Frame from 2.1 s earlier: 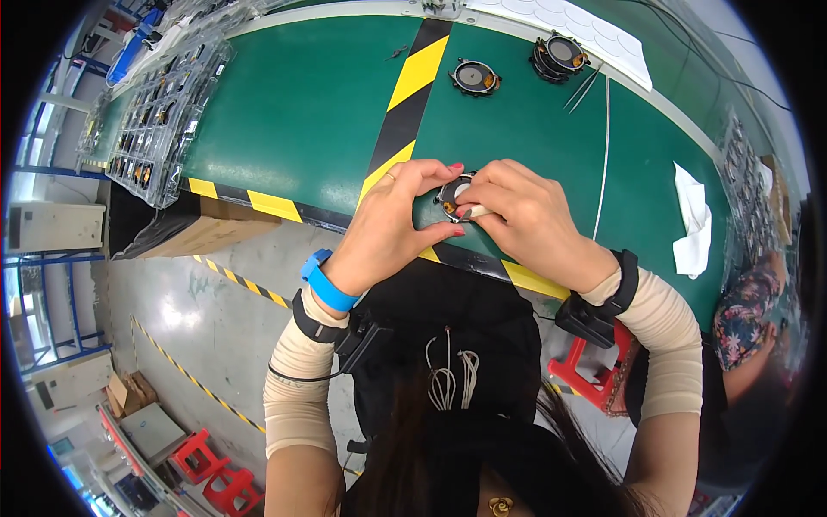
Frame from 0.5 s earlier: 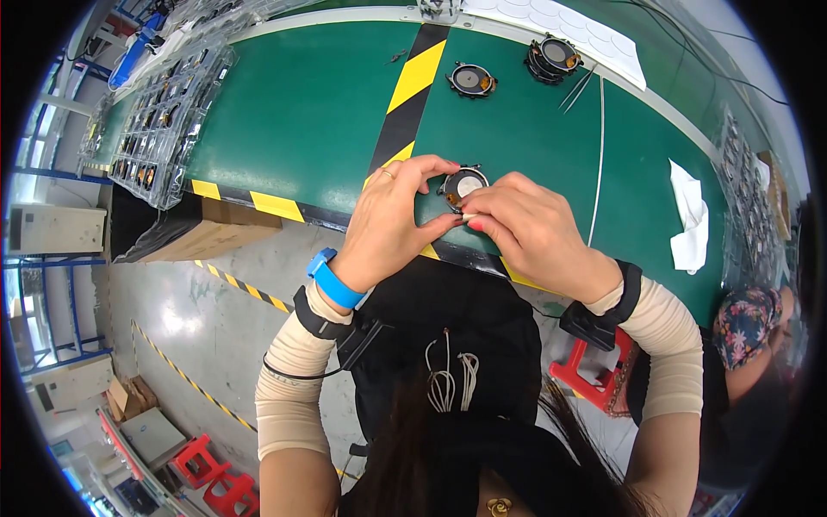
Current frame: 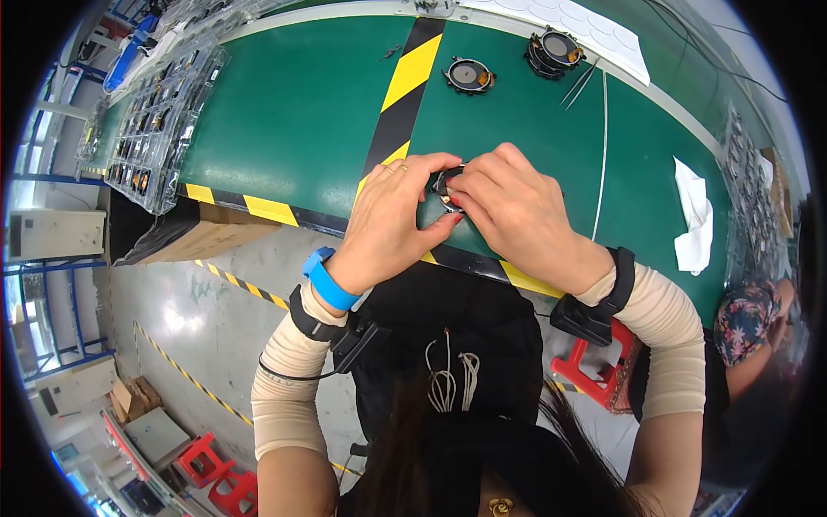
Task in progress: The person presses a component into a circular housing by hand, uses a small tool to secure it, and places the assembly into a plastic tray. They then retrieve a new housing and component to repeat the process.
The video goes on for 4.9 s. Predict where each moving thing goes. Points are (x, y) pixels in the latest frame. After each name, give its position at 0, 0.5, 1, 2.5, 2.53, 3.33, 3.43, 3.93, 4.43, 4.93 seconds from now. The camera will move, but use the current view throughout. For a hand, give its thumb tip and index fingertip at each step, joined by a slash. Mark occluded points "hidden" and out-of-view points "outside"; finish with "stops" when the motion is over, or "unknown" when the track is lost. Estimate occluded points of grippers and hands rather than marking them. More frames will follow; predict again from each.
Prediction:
small cream-handled tool: (451, 200) (450, 199) (451, 202) (456, 199) (456, 199) (451, 202) (452, 202) (449, 206) (447, 208) (465, 210)
left hand: (449, 219)/(455, 163) (450, 221)/(457, 164) (455, 222)/(454, 165) (454, 225)/(450, 161) (454, 225)/(451, 162) (448, 230)/(451, 164) (449, 230)/(450, 162) (459, 234)/(452, 163) (458, 230)/(442, 167) (463, 231)/(432, 150)
right hand: (466, 201)/(460, 188) (468, 197)/(463, 185) (471, 200)/(461, 188) (468, 204)/(461, 192) (469, 204)/(461, 193) (478, 199)/(461, 194) (477, 198)/(460, 193) (479, 202)/(461, 198) (478, 212)/(464, 211) (483, 216)/(478, 206)

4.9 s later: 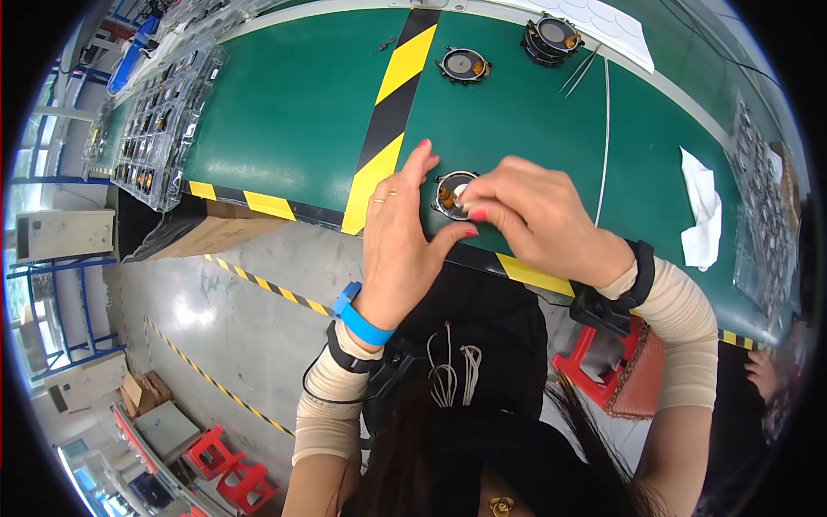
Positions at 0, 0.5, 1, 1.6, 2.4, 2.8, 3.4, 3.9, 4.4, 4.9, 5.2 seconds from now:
small cream-handled tool: (461, 202) (446, 192) (447, 189) hidden hidden hidden hidden hidden hidden hidden hidden
left hand: (462, 223)/(427, 141) (466, 219)/(428, 140) (468, 220)/(431, 142) (470, 224)/(437, 143) (476, 223)/(441, 143) (475, 223)/(438, 151) (472, 227)/(438, 159) (470, 226)/(440, 161) (473, 228)/(441, 159) (474, 229)/(440, 159) (478, 233)/(446, 160)

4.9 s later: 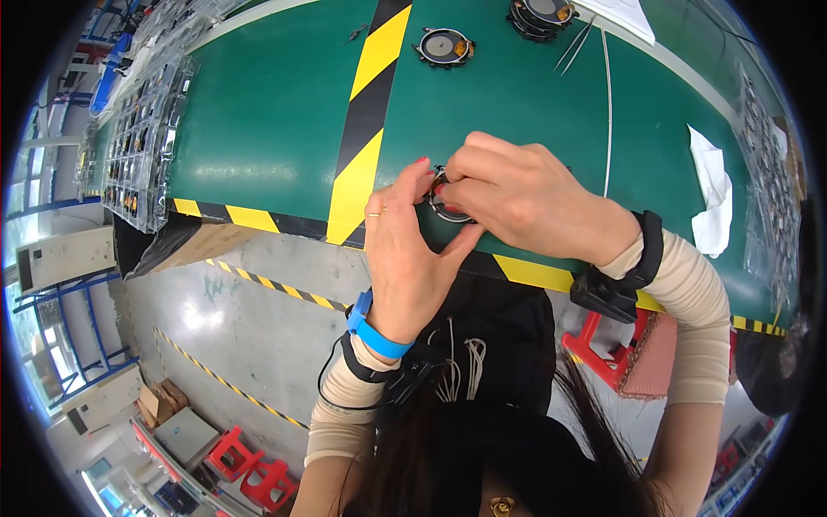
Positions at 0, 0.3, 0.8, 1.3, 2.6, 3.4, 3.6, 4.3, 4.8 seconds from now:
round black watch housing: (451, 196) (455, 202) (454, 200) (458, 201) (462, 205) (462, 205) (462, 205) (463, 188) (379, 158)
small cream-handled tool: hidden hidden hidden (495, 219) (516, 145) (509, 153) (516, 154) (478, 210) (412, 172)
left hand: (468, 225)/(423, 156) (472, 230)/(429, 157) (470, 231)/(431, 154) (448, 245)/(439, 182) (318, 213)/(332, 218) (343, 29)/(347, 25) (355, 42)/(351, 37) (307, 52)/(302, 49) (306, 85)/(291, 59)
right hand: (467, 208)/(458, 199) (470, 213)/(462, 206) (481, 217)/(474, 210) (489, 228)/(482, 205) (503, 150)/(505, 143) (500, 159)/(503, 155) (502, 162)/(508, 157) (472, 221)/(466, 203) (412, 179)/(403, 170)

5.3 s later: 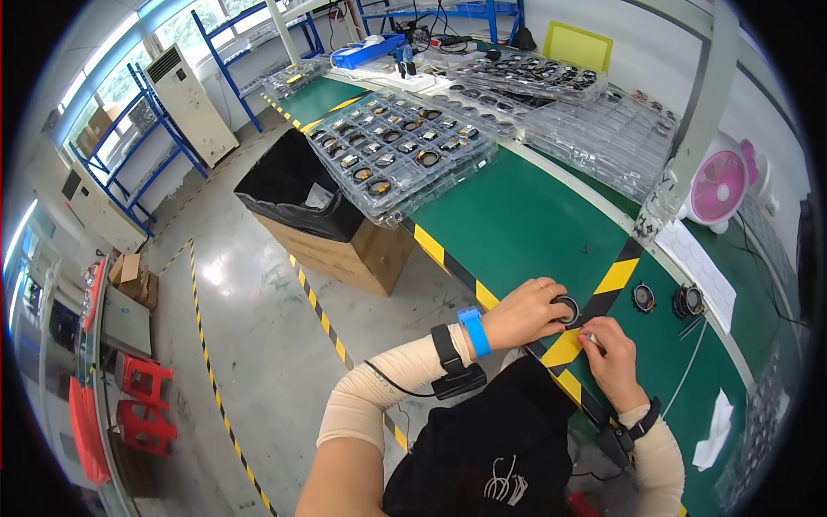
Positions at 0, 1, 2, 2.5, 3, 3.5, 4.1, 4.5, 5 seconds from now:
round black watch housing: (563, 310) (410, 172) stops
round black watch housing: (380, 187) (379, 188) (606, 362) (602, 367) (608, 365) (607, 366) (607, 364) (607, 364) (600, 373)
small cream-handled tool: (594, 340) (586, 341) (607, 351) (598, 359) (622, 353) (622, 363) (621, 356) (632, 347) (606, 379)
left hand: (557, 331)/(566, 312) (380, 188)/(369, 182) (576, 374)/(595, 333) (581, 379)/(597, 338) (590, 376)/(605, 340) (555, 297)/(557, 292) (372, 149)/(366, 152) (549, 352)/(582, 296) (571, 397)/(623, 340)
right hand: (581, 339)/(585, 333) (578, 341)/(581, 338) (600, 349)/(602, 341) (597, 364)/(597, 357) (612, 356)/(613, 351) (611, 361)/(611, 353) (614, 361)/(614, 349) (628, 358)/(630, 342) (606, 385)/(611, 374)

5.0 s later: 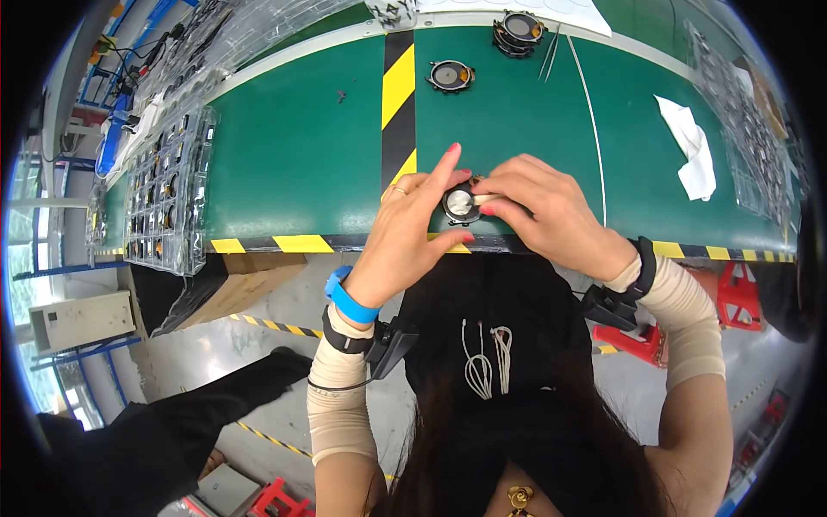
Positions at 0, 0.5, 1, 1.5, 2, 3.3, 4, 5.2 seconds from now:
small cream-handled tool: (482, 199) (459, 202) (457, 199) hidden hidden hidden hidden hidden
left hand: (469, 242)/(458, 144) (470, 234)/(459, 145) (477, 237)/(445, 152) (473, 226)/(442, 153) (469, 226)/(437, 153) (468, 226)/(438, 154) (466, 227)/(438, 154) (462, 230)/(446, 150)
right hand: (489, 205)/(482, 190) (469, 207)/(463, 195) (469, 205)/(462, 194) (470, 203)/(461, 193) (471, 211)/(466, 203) (463, 211)/(459, 200) (464, 208)/(454, 199) (470, 211)/(469, 207)

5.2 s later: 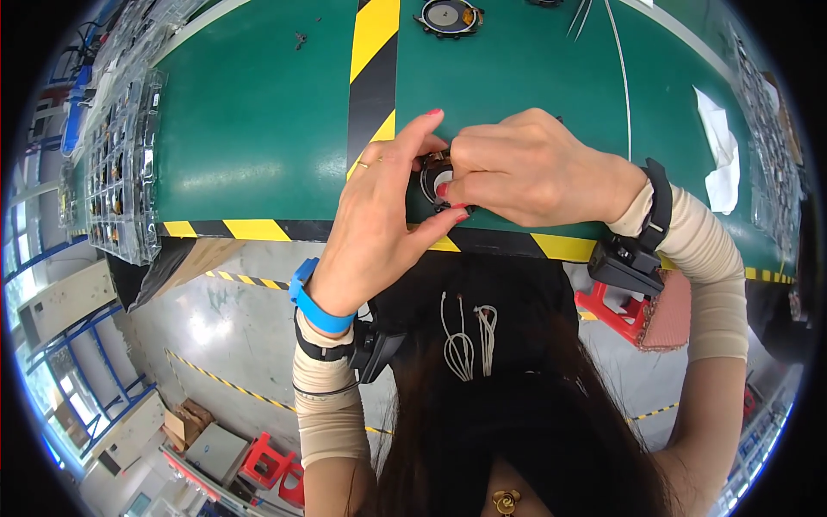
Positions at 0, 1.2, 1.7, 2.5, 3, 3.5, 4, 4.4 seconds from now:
left hand: (452, 212)/(440, 115) (463, 216)/(420, 118) (458, 214)/(421, 121) (452, 219)/(414, 118) (454, 214)/(410, 121) (452, 220)/(413, 124) (448, 220)/(420, 124) (441, 207)/(417, 113)
right hand: (465, 192)/(464, 190) (450, 186)/(447, 177) (448, 190)/(445, 184) (453, 195)/(452, 190) (444, 187)/(440, 180) (458, 200)/(452, 194) (459, 197)/(450, 189) (447, 184)/(438, 174)

